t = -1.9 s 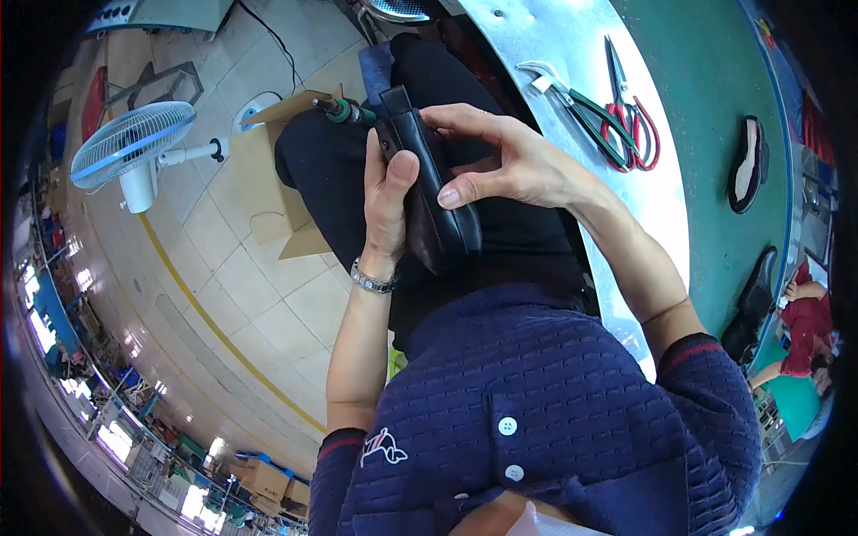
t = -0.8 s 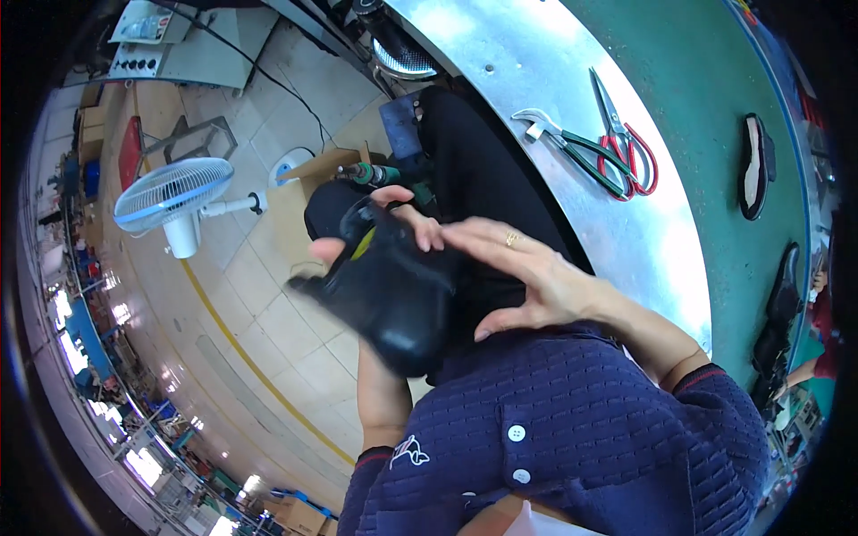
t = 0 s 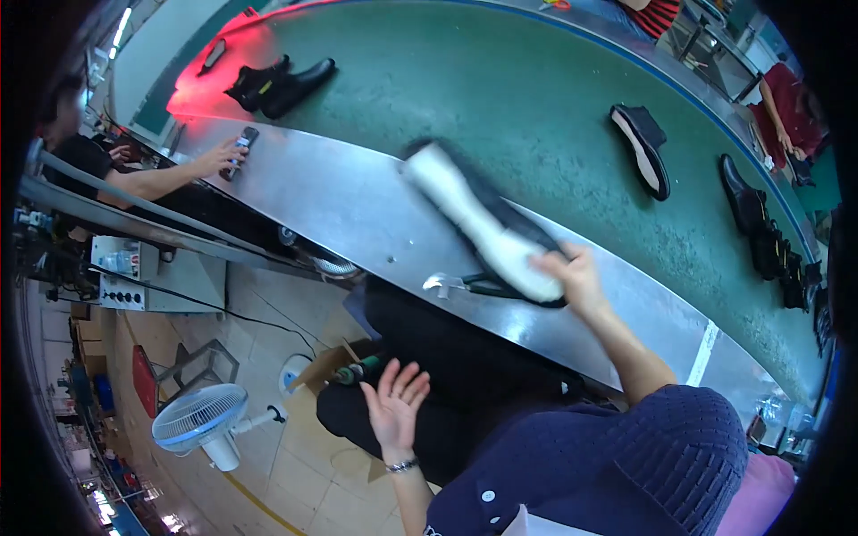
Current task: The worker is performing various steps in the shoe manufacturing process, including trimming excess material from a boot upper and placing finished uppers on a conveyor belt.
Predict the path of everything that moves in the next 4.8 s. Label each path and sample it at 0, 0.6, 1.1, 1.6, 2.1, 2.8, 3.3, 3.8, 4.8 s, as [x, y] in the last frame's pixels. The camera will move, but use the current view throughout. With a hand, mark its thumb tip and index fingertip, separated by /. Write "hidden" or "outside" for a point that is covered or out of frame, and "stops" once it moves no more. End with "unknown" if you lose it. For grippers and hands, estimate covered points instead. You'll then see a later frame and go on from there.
black ankle boot: [483, 225] [589, 146] [587, 142] [601, 151] stops
black ankle boot: [294, 88] [294, 88] [294, 88] [294, 88] [304, 83] [330, 139] [438, 297] [364, 413] [379, 415]
green-handled lasting pliers: [466, 284] [466, 284] [466, 284] [466, 284] [466, 284] [466, 284] [466, 284] [477, 282] [349, 392]
left hand: [359, 387]/[395, 363] [393, 387]/[412, 375] [402, 389]/[419, 380] [422, 389]/[437, 378] [427, 391]/[447, 384] [398, 350]/[365, 319] [475, 360]/[398, 285] [389, 451]/[364, 422] [323, 394]/[306, 378]
right hand: [532, 261]/[528, 254] [583, 170]/[581, 185] [581, 173]/[591, 166] [364, 144]/[359, 130] [259, 110]/[265, 96] [283, 71]/[295, 84] [398, 216]/[389, 222] [501, 294]/[485, 266] [355, 403]/[344, 371]

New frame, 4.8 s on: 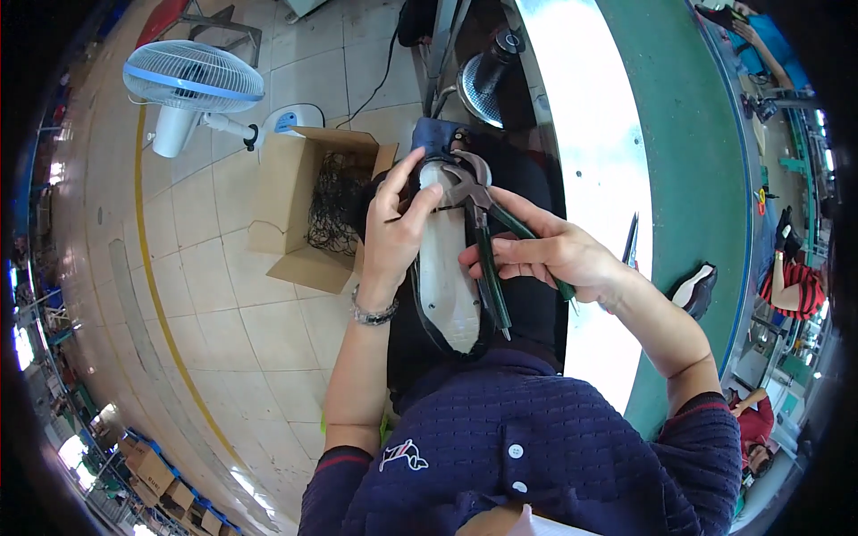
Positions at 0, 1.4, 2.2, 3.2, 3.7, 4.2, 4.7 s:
black ankle boot: [449, 261] [463, 254] [440, 260] [462, 254] [463, 269] [462, 338] [389, 456]
green-handled lasting pliers: [493, 228] [474, 159] [578, 189] [592, 242] hidden hidden hidden
red-handled scissors: [631, 245] [631, 245] [631, 245] [521, 300] [526, 261] hidden hidden
left hand: [436, 190]/[420, 153] [431, 175]/[431, 148] [411, 193]/[410, 143] [429, 211]/[411, 176] [458, 197]/[445, 180] [475, 216]/[453, 226] [304, 189]/[264, 184]
right hand: [500, 247]/[485, 198] [494, 193]/[473, 121] [563, 226]/[589, 189] [559, 312]/[509, 332] [536, 243]/[534, 287] [598, 222]/[588, 215] [603, 208]/[584, 215]

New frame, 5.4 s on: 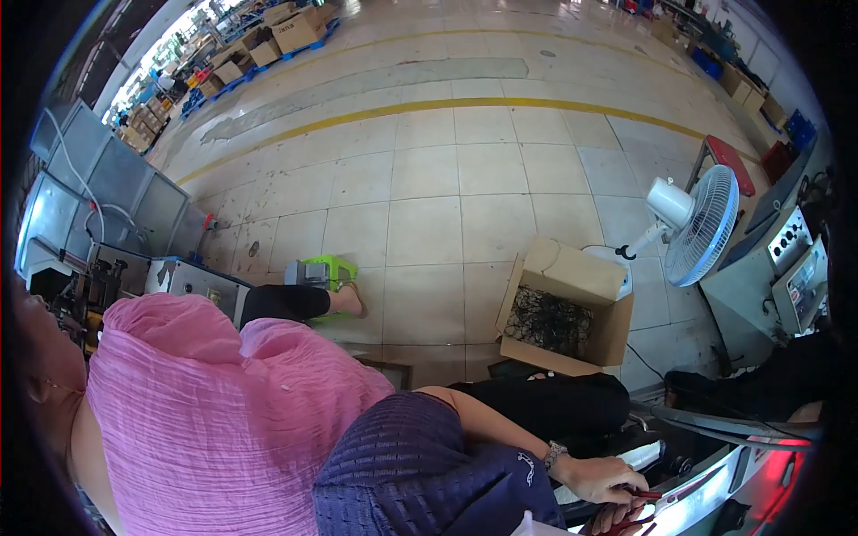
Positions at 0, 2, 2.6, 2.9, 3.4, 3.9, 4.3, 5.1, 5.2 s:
black ankle boot: [630, 460] [658, 494] [660, 492] [658, 494] [659, 497] [653, 500] [656, 494] [668, 493] [665, 498]
green-handled lasting pliers: hidden [616, 533] [637, 526] [645, 520] outside outside outside [636, 524] [627, 531]
red-handled scissors: [637, 507] outside stops
left hand: [631, 500]/[644, 494] [601, 496]/[655, 493] [605, 497]/[639, 499] [607, 494]/[641, 496] [601, 505]/[653, 500] [600, 507]/[639, 513] [610, 508]/[633, 506] [619, 508]/[646, 500] [631, 488]/[648, 482]
right hand: [652, 509]/[627, 506] [606, 530]/[622, 521] [616, 532]/[642, 524] [623, 524]/[654, 517] outside/[619, 527] outside [621, 535]/[645, 533] [611, 530]/[639, 524] [610, 531]/[634, 522]

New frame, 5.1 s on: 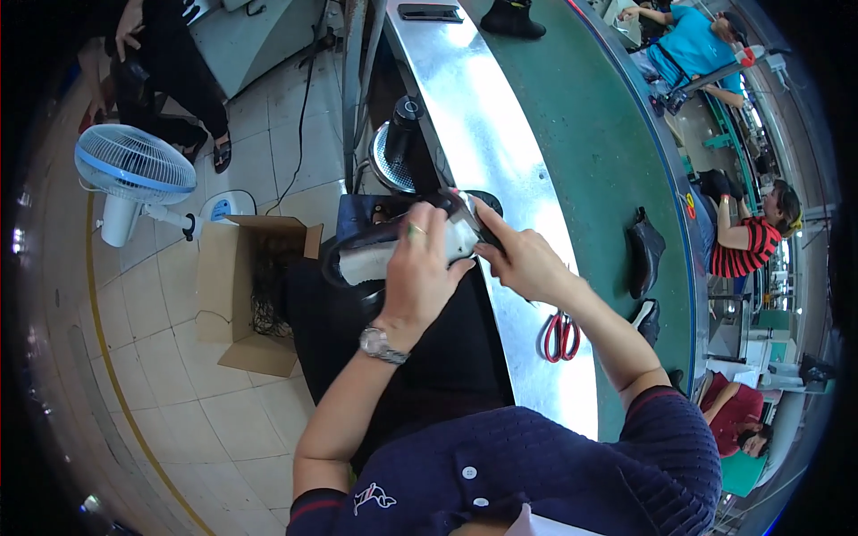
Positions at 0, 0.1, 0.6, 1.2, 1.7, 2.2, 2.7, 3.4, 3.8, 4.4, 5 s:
black ankle boot: [409, 245] [421, 240] [418, 245] [414, 235] [410, 238] [407, 239] [402, 244] [351, 329] [366, 325] [372, 335] [367, 330]
green-handled lasting pliers: [480, 225] [490, 245] [473, 271] [440, 231] [435, 216] [420, 231] [410, 239] [384, 350] [380, 364] [322, 325] [334, 301]
left hand: [453, 250]/[441, 212] [422, 244]/[412, 214] [406, 277]/[404, 223] [407, 267]/[405, 232] [410, 265]/[406, 233] [376, 275]/[377, 236] [377, 287]/[342, 211] [317, 351]/[316, 338] [355, 368]/[331, 324] [353, 327]/[339, 287] [355, 328]/[339, 288]
right hand: [490, 251]/[484, 201] [489, 262]/[479, 215] [475, 285]/[456, 246] [457, 259]/[448, 195] [448, 260]/[447, 190] [428, 275]/[424, 202] [425, 268]/[412, 204] [404, 373]/[364, 323] [416, 380]/[361, 348] [380, 347]/[312, 302] [377, 311]/[315, 284]

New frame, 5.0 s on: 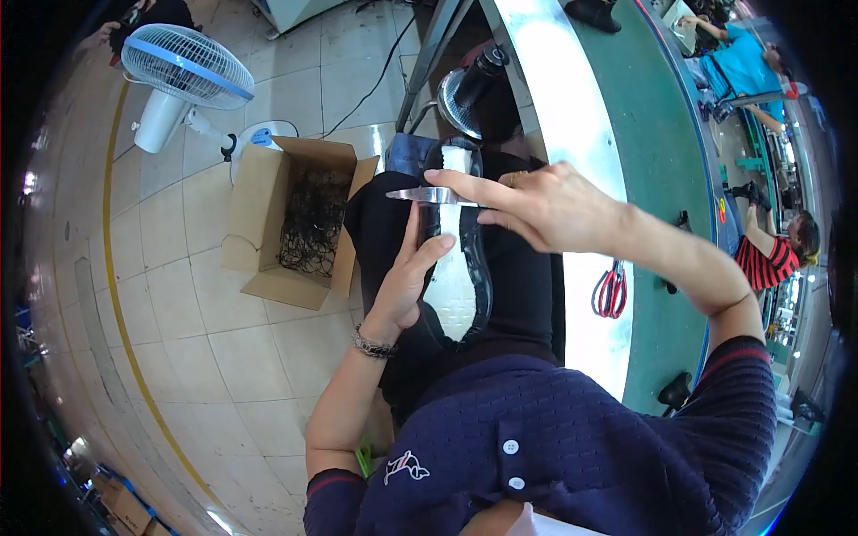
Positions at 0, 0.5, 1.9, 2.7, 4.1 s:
green-handled lasting pliers: [449, 198] [459, 227] [456, 287] [474, 322] [508, 182]
left hand: [449, 239]/[423, 203] [462, 261]/[427, 198] [458, 279]/[438, 236] [435, 281]/[426, 241] [453, 260]/[441, 230]
right hand: [487, 219]/[438, 174] [493, 250]/[448, 200] [500, 268]/[428, 243] [530, 309]/[458, 311] [493, 232]/[438, 184]

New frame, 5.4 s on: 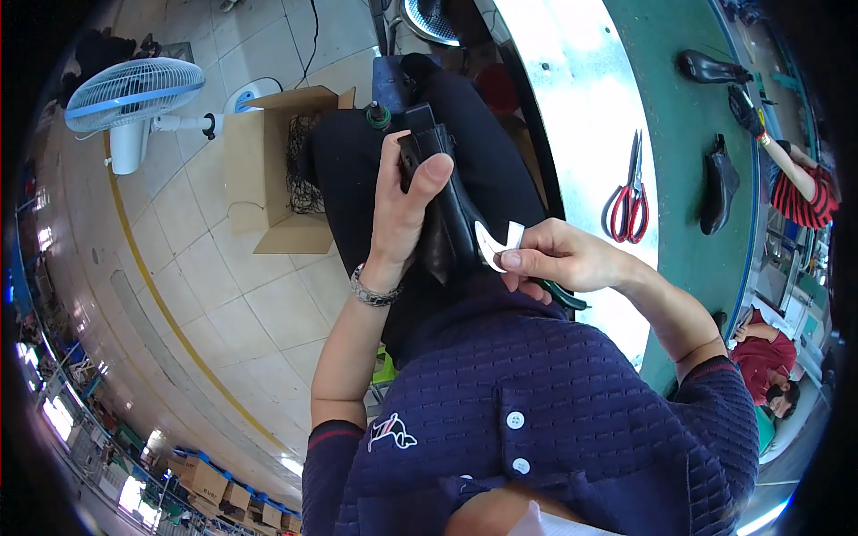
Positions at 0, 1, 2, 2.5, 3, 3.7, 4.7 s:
black ankle boot: [440, 201] [440, 222] [439, 183] [477, 97] [443, 140] [711, 160] hidden
green-handled lasting pliers: [520, 265] [513, 269] [621, 174] stops
left hand: [446, 158]/[432, 138] [375, 145]/[455, 164] [419, 116]/[470, 118] [395, 114]/[471, 65] [362, 221]/[452, 41] [670, 392]/[692, 367] outside
right hand: [500, 256]/[520, 293] [503, 287]/[513, 283] [525, 279]/[507, 218] [536, 268]/[573, 155] [536, 232]/[516, 156] [708, 199]/[711, 191] outside

